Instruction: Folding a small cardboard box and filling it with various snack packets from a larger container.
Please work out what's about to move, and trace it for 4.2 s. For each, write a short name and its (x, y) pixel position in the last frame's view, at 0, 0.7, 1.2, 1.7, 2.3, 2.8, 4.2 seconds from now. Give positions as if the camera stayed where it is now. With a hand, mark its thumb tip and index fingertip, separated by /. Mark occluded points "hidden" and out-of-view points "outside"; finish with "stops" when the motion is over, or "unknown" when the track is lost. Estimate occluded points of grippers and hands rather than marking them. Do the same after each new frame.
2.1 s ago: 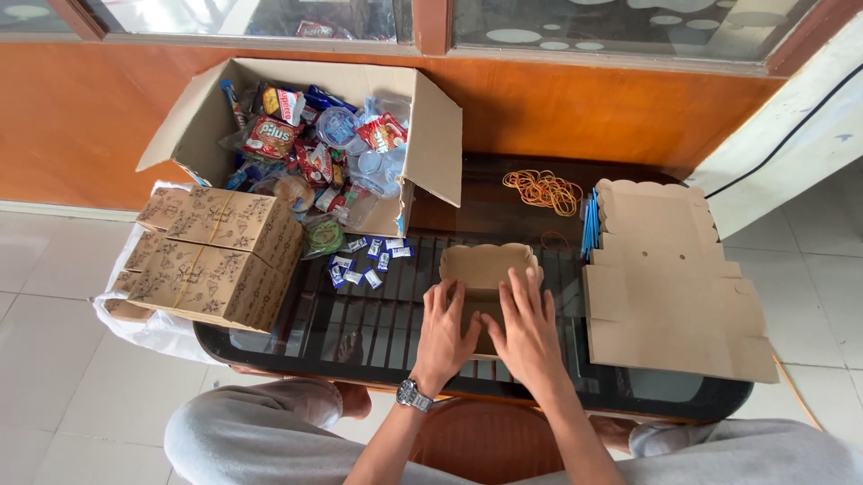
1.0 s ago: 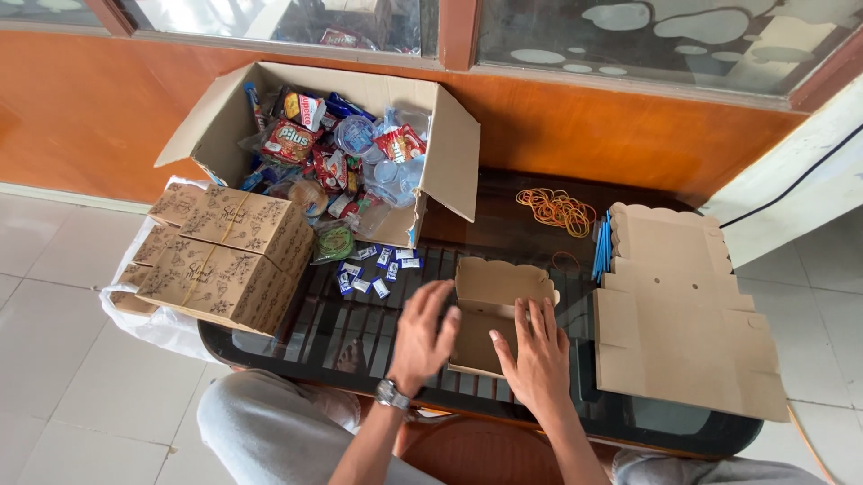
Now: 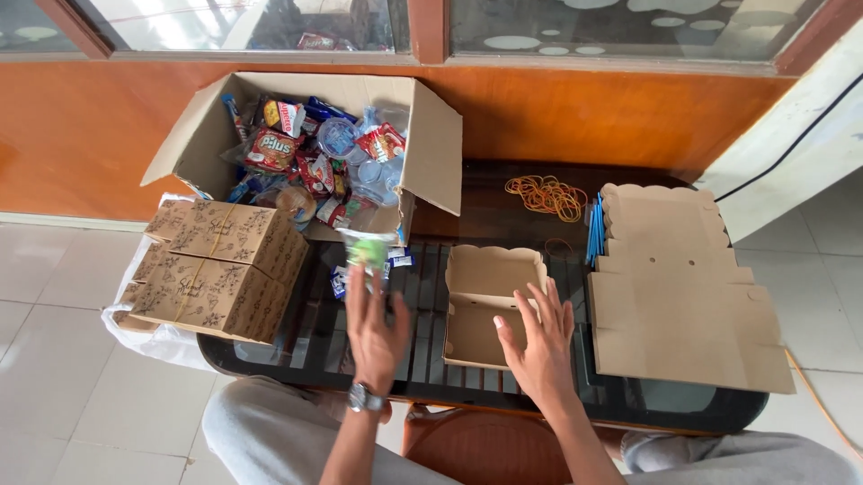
green cake in clear wrapper: (367, 253) (493, 323) (486, 327) (484, 336) (467, 336) (467, 334) (480, 332)
left hand: (396, 294)/(374, 269) (489, 330)/(481, 324) (452, 309)/(444, 295) (449, 323)/(445, 308) (448, 321)/(449, 310) (450, 323)/(451, 310) (350, 132)/(350, 132)
right hand: (499, 324)/(512, 297) (495, 321)/(498, 324) (495, 326)/(515, 304) (498, 335)/(513, 317) (470, 349)/(467, 311) (464, 352)/(466, 308) (497, 344)/(494, 332)

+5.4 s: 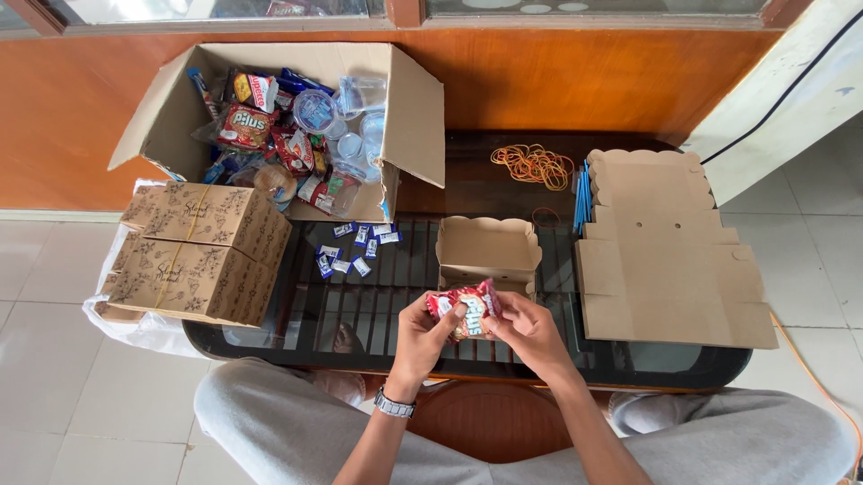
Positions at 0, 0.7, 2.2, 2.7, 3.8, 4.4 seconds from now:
red Pilus snack packet: (465, 311) (474, 313) (474, 299) (465, 301) (453, 303) (439, 308)
left hand: (466, 309)/(463, 303) (465, 308)/(462, 304) (464, 307)/(460, 271) (433, 302)/(434, 271) (435, 309)/(440, 275) (434, 309)/(440, 276)
right hand: (484, 321)/(477, 302) (482, 322)/(478, 301) (486, 309)/(487, 275) (476, 307)/(475, 276) (469, 312)/(474, 278) (459, 309)/(452, 301)

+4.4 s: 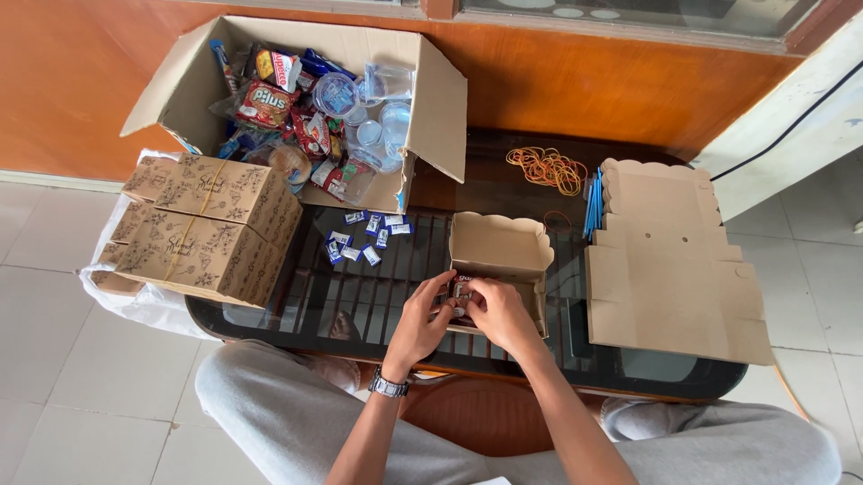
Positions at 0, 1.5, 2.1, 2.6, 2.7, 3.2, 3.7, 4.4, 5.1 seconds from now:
red Pilus snack packet: (461, 300) (496, 297) stops
Superco biscuit packet: hidden (413, 231) (477, 288) (470, 293) stops
clear sealed water cup: (356, 182) (356, 182) (356, 182) (356, 182) (356, 182) (356, 182) (357, 171) (530, 280) (522, 291)
left hand: (449, 302)/(456, 270) (421, 251)/(429, 224) (443, 286)/(441, 260) (464, 299)/(453, 273) (462, 300)/(452, 273) (384, 219)/(387, 214) (356, 198)/(345, 181) (542, 322)/(521, 279) (512, 294)/(528, 334)
right hand: (470, 305)/(463, 296) (491, 302)/(488, 287) (489, 302)/(491, 281) (475, 299)/(480, 283) (476, 301)/(481, 282) (490, 293)/(497, 281) (516, 289)/(510, 279) (538, 290)/(568, 255) (513, 304)/(522, 273)

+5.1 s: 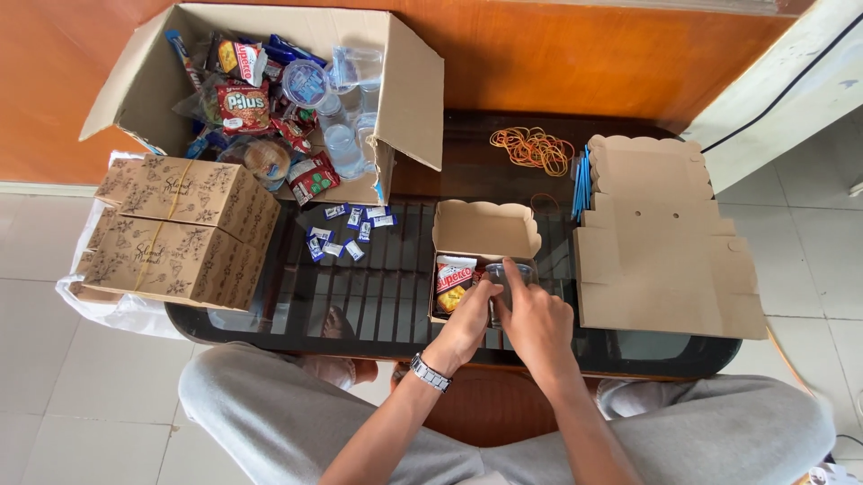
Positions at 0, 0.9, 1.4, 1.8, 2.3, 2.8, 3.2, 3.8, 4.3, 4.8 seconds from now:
blue wrapped straw: hidden hidden (584, 176) (602, 159) (493, 283) (492, 290) (485, 282) stops
left hand: (495, 289)/(513, 329) (428, 261)/(444, 253) (419, 258)/(432, 252) (416, 256)/(425, 251) (447, 282)/(444, 280) (448, 285)/(442, 278) (442, 276)/(440, 259) (269, 61)/(281, 48) (271, 46)/(276, 54) (410, 215)/(421, 208)
right hand: (498, 297)/(506, 264) (584, 199)/(585, 201) (579, 197)/(582, 202) (592, 183)/(595, 186) (512, 312)/(506, 307) (511, 318)/(518, 307) (491, 305)/(490, 295) (496, 302)/(496, 287) (506, 311)/(503, 294) (527, 293)/(511, 288)

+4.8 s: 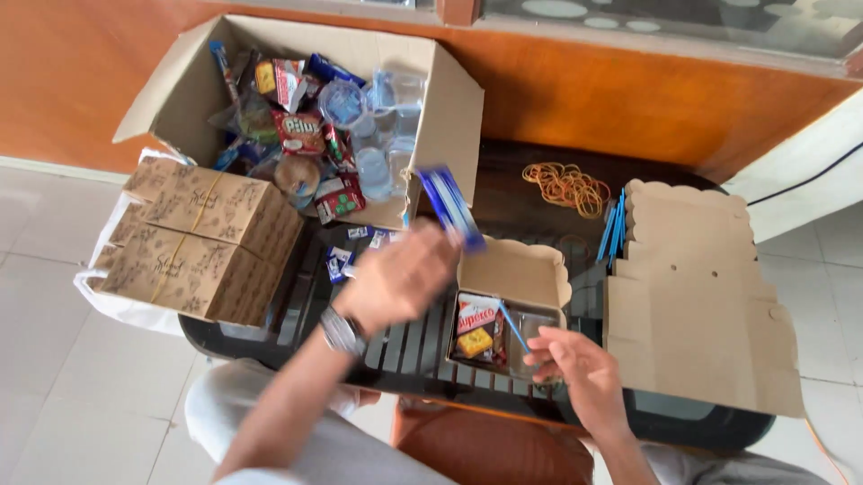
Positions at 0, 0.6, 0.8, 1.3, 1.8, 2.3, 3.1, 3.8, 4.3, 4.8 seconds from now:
dark blue wafer packet: (450, 209) (502, 362) (503, 353) (499, 346) (498, 339) (496, 336) (493, 338) (489, 336) (493, 332) (494, 329)
left hand: (441, 255)/(454, 251) (494, 398)/(510, 383) (497, 388)/(503, 372) (494, 378)/(490, 358) (491, 376)/(487, 364) (484, 373)/(484, 352) (483, 371)/(482, 350) (472, 351)/(472, 308) (477, 350)/(472, 317) (478, 353)/(474, 318)
right hand: (554, 344)/(536, 335) (516, 375)/(510, 360) (516, 368)/(510, 354) (503, 367)/(502, 348) (495, 368)/(501, 340) (494, 363)/(494, 334) (493, 351)/(494, 326) (491, 344)/(496, 320) (490, 345)/(494, 323) (490, 360)/(485, 339)

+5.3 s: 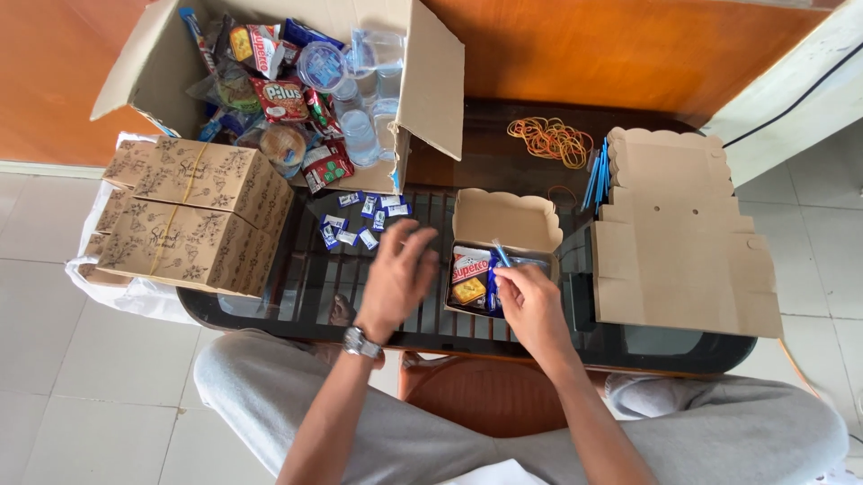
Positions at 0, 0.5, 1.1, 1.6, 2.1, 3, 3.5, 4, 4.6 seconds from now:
small kraft snack box with scalloped lid: (503, 253) (503, 253) (503, 253) (508, 250) (510, 275) (510, 265) (507, 275) (508, 279) (507, 283)
small blue and white candy: (368, 238) (371, 236) (484, 273) (487, 281) (487, 281) (487, 281) (487, 281) (487, 281) hidden
left hand: (430, 255)/(435, 232) (380, 255)/(390, 231) (485, 286)/(490, 265) (458, 236)/(451, 217) (456, 264)/(471, 239) (457, 246)/(462, 239) (451, 262)/(463, 241) (451, 266)/(472, 247) (445, 270)/(463, 257)
right hand: (497, 281)/(491, 272) (550, 275)/(545, 267) (553, 274)/(554, 266) (556, 250)/(564, 232) (566, 275)/(569, 256) (566, 249)/(566, 247) (564, 269)/(560, 261) (560, 272)/(553, 239) (578, 286)/(558, 262)

